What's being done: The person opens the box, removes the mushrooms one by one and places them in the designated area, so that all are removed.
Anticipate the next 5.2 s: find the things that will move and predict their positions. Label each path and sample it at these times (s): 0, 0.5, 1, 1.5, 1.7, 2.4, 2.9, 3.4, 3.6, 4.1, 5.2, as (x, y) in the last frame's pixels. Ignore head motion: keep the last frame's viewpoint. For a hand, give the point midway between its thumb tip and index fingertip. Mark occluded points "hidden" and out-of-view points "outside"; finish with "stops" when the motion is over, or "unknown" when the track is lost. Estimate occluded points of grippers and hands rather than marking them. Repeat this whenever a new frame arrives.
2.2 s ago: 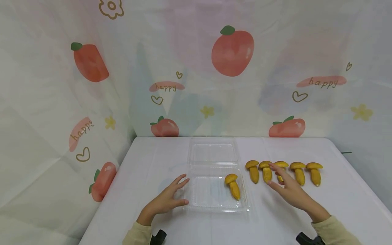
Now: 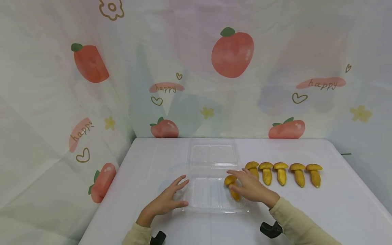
yellow toy mushroom: (233, 187) (233, 191) (234, 192) (232, 188) (231, 185) (235, 174) (240, 175) (250, 172) (254, 171) (267, 170) (298, 171)
right hand: (235, 179) (235, 183) (235, 184) (235, 180) (235, 177) (239, 167) (243, 168) (255, 167) (260, 166) (274, 165) (304, 165)

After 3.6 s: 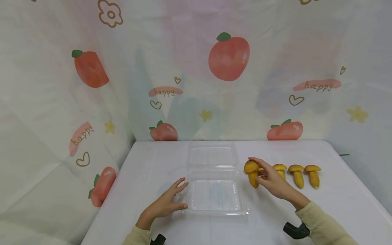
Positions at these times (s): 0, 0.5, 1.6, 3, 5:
yellow toy mushroom: (252, 173) (265, 172) (296, 172) hidden (330, 177)
right hand: (258, 168) (272, 166) (302, 166) unknown

